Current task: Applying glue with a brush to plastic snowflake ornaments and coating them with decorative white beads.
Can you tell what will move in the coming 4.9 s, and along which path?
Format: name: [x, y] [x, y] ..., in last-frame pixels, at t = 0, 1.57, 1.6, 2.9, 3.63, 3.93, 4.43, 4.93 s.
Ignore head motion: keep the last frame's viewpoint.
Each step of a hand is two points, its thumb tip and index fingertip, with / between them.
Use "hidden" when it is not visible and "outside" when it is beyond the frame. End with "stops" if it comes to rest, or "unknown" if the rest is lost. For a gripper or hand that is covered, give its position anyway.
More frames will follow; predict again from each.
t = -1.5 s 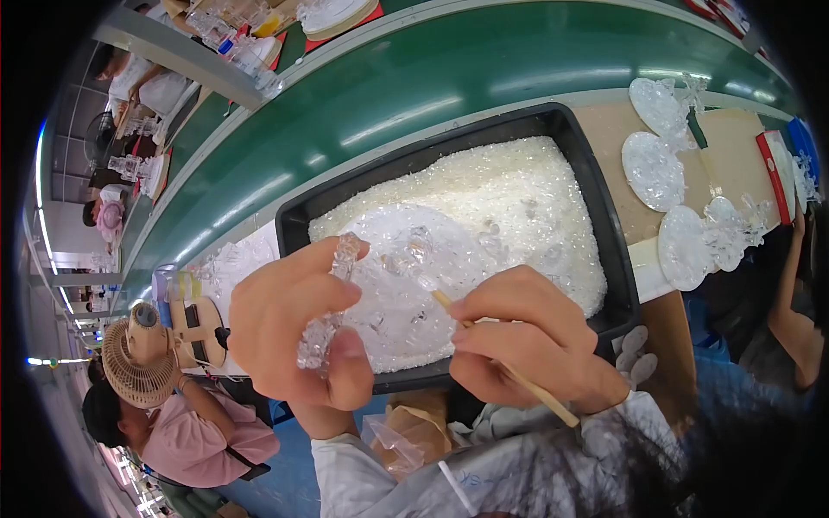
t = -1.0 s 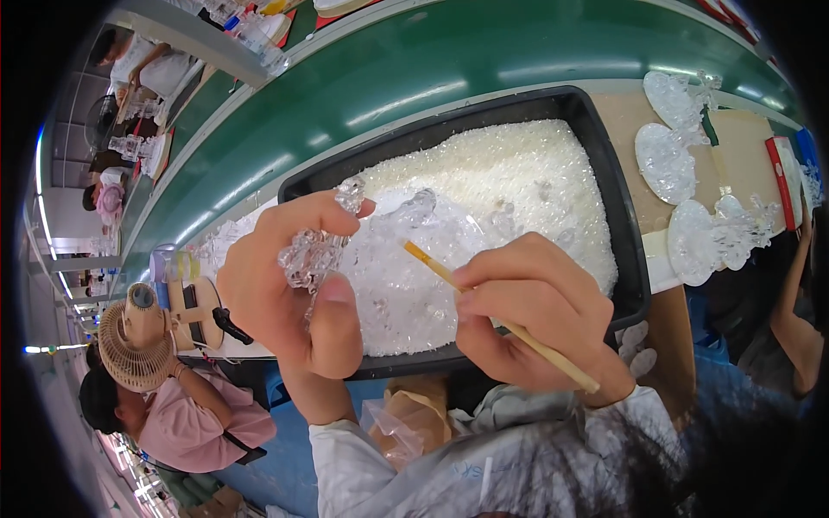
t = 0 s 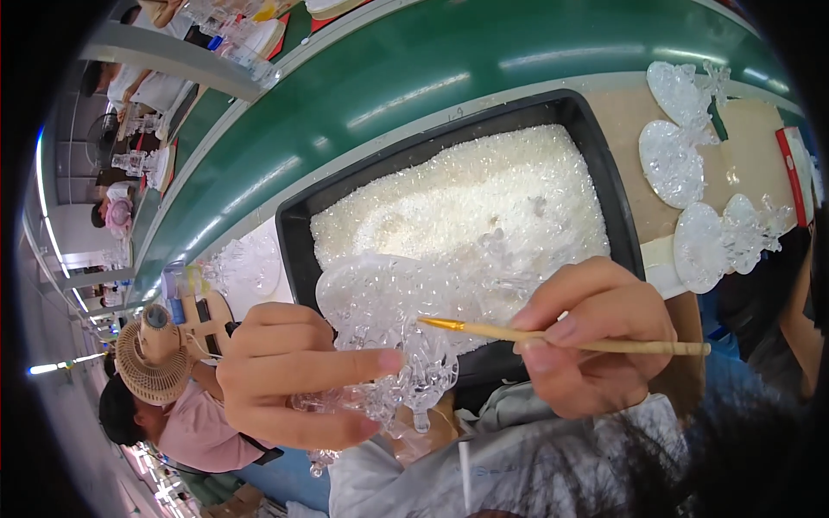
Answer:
thin wooden glue brush: [563, 341] [556, 349] [548, 350] [504, 377] [495, 378] [523, 393] [535, 383] [520, 390]
left hand: [356, 402]/[371, 409] [360, 405]/[364, 401] [363, 407]/[360, 397] [337, 307]/[332, 283] [336, 319]/[322, 286] [341, 319]/[332, 293] [351, 324]/[350, 301] unknown
right hand: [523, 343]/[548, 318] [498, 364]/[515, 347] [498, 359]/[514, 344] [474, 382]/[481, 382] [471, 409]/[496, 390] [486, 402]/[495, 393] [499, 384]/[497, 385] [482, 393]/[481, 393]

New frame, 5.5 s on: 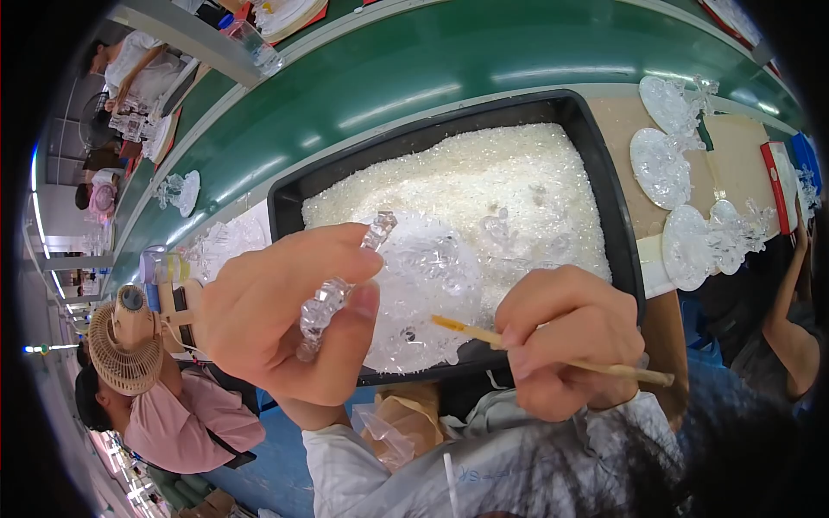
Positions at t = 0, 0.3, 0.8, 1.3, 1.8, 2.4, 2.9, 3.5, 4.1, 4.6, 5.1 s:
thin wooden glue brush: [551, 356] [522, 362] [523, 367] [553, 361] [555, 362] [565, 364] [593, 349] [640, 281] [526, 284] [620, 213] [570, 251]
clear plastic ornament on round base: [404, 290] [394, 293] [403, 288] [392, 292] [384, 292] [371, 290] [366, 268] [375, 44] [644, 38] stops
clear plastic ornament on round base: [522, 238] [522, 238] [522, 238] [522, 238] [522, 238] [522, 238] [522, 238] [522, 238] [506, 245] [515, 203] [490, 211]
clear plastic ornament on round base: [183, 193] [183, 193] [183, 193] [183, 193] [183, 193] [183, 193] [183, 193] [183, 193] [231, 86] [358, 312] [435, 323]
left hand: [355, 289]/[357, 254] [349, 292]/[352, 258] [358, 289]/[354, 259] [339, 299]/[335, 267] [323, 302]/[314, 268] [300, 295]/[284, 263] [290, 274]/[284, 230] [356, 33]/[334, 11] [219, 81]/[217, 69] [311, 241]/[301, 217] [442, 269]/[446, 191]
right hand: [515, 360]/[516, 352] [500, 366]/[497, 361] [482, 378]/[483, 367] [512, 364]/[520, 359] [510, 377]/[530, 369] [535, 354]/[545, 362] [555, 368]/[572, 351] [641, 278]/[631, 267] [536, 269]/[550, 257] [569, 163]/[568, 181] [553, 200]/[543, 206]

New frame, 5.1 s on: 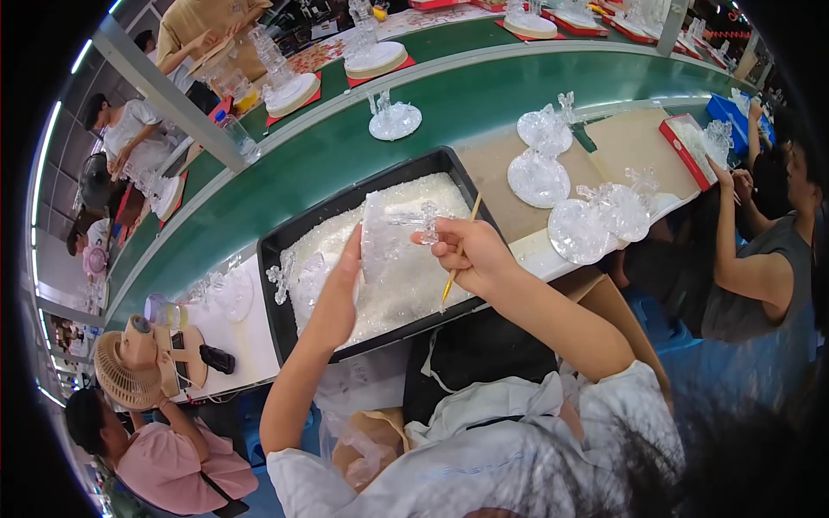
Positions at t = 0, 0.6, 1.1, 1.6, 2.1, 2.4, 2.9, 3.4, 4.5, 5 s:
thin wooden glue brush: [460, 253] [452, 263] [459, 264] [456, 265] [461, 251] [429, 212] [477, 226] [456, 281] [434, 294] [426, 301]
clear plastic ornament on round base: [395, 233] [379, 241] [390, 235] [385, 237] [387, 224] [380, 217] [356, 228] [360, 247] [361, 243] [365, 242]
left hand: [360, 263]/[365, 224] [335, 245]/[337, 212] [318, 240]/[311, 202] [306, 278]/[313, 232] [283, 265]/[297, 226] [386, 242]/[376, 173] [364, 224]/[319, 182] [349, 236]/[314, 210] [357, 235]/[317, 208] [363, 236]/[320, 206]
right hand: [438, 220]/[433, 226] [436, 229]/[427, 233] [439, 227]/[427, 235] [437, 231]/[430, 237] [440, 220]/[431, 232] [388, 202]/[401, 229] [475, 177]/[434, 182] [448, 283]/[450, 271] [425, 313]/[427, 294] [416, 317]/[417, 299]

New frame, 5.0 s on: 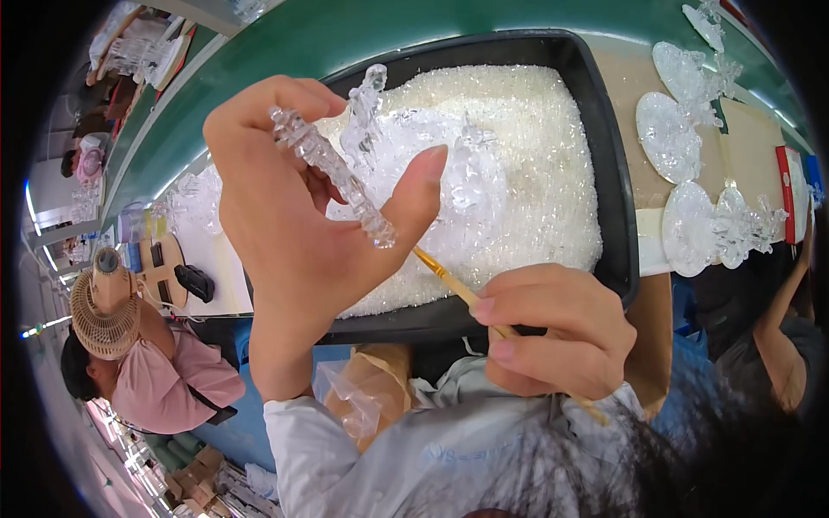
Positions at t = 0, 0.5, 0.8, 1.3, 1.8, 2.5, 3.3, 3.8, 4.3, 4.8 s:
thin wooden glue brush: [508, 334] [510, 335] [569, 340] [540, 355] [554, 352] [539, 353] [535, 345] [541, 321] [543, 313] [541, 327]
clear plastic ornament on round base: [408, 179] [423, 185] [422, 187] [436, 188] [443, 179] [449, 187] [453, 195] [445, 193] [441, 186] [441, 186]
left hand: [404, 160]/[312, 100] [419, 169]/[323, 103] [417, 187]/[308, 121] [421, 209]/[275, 147] [403, 207]/[263, 141] [364, 210]/[283, 196] [386, 214]/[334, 249] [383, 202]/[337, 228] [389, 199]/[383, 197] [403, 193]/[408, 190]
right hand: [481, 350]/[497, 336] [478, 346]/[485, 329] [556, 381]/[579, 380] [515, 360]/[533, 366] [533, 363]/[550, 371] [496, 394]/[535, 370] [505, 365]/[527, 350] [498, 348]/[535, 333] [510, 321]/[533, 313] [518, 317]/[537, 317]

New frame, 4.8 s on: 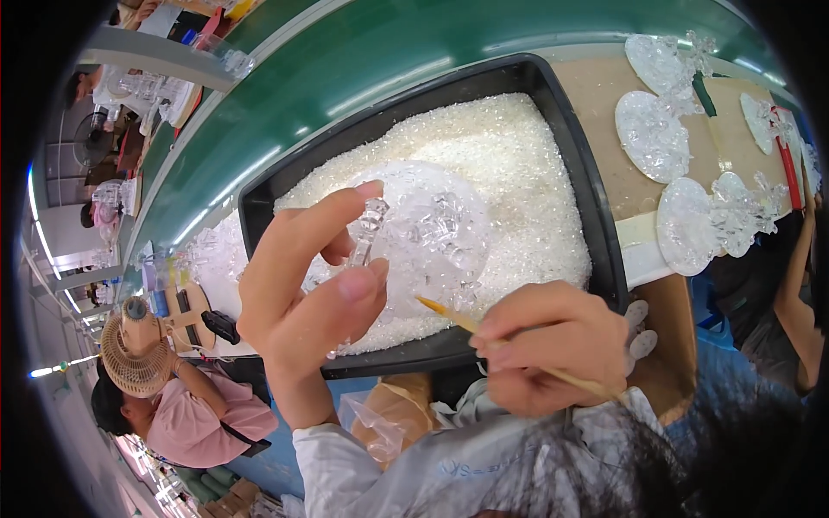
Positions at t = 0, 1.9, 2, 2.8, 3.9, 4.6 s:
thin wooden glue brush: [518, 352] [540, 337] [541, 335] [537, 334] [572, 345] [513, 328]
clear plastic ornament on round base: [405, 243] [412, 250] [412, 249] [414, 272] [404, 276] [387, 314]
left hand: [381, 249]/[367, 259] [381, 250]/[363, 264] [381, 249]/[362, 264] [391, 257]/[362, 256] [370, 273]/[338, 235] [354, 384]/[383, 398]
right hand: [499, 344]/[510, 344] [514, 339]/[524, 337] [513, 340]/[523, 339] [514, 324]/[529, 322] [572, 362]/[604, 362] [529, 378]/[556, 329]

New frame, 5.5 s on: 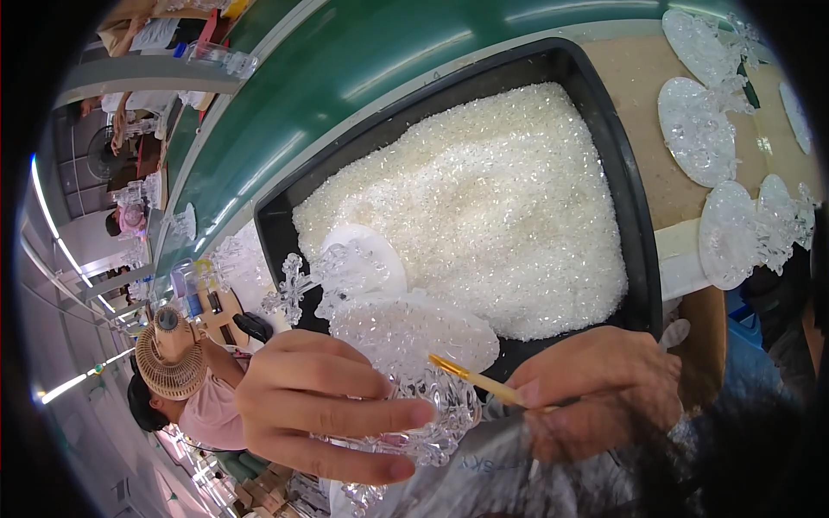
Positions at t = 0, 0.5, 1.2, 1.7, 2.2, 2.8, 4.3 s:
thin wooden glue brush: [512, 395] [524, 392] [532, 398] [504, 386] [510, 399] [553, 414] [548, 414]
clear plastic ornament on round base: [408, 369] [405, 362] [387, 348] [388, 359] [385, 354] [394, 362] [388, 376]
left hand: [377, 432]/[409, 452] [382, 421]/[402, 430] [350, 301]/[309, 256] [363, 314]/[313, 267] [376, 327]/[341, 308] [371, 424]/[380, 436] [359, 421]/[360, 411]
right hand: [527, 438]/[543, 408] [534, 431]/[556, 408] [516, 398]/[539, 413] [489, 398]/[494, 387] [517, 424]/[520, 431] [511, 413]/[547, 414] [505, 412]/[526, 402]

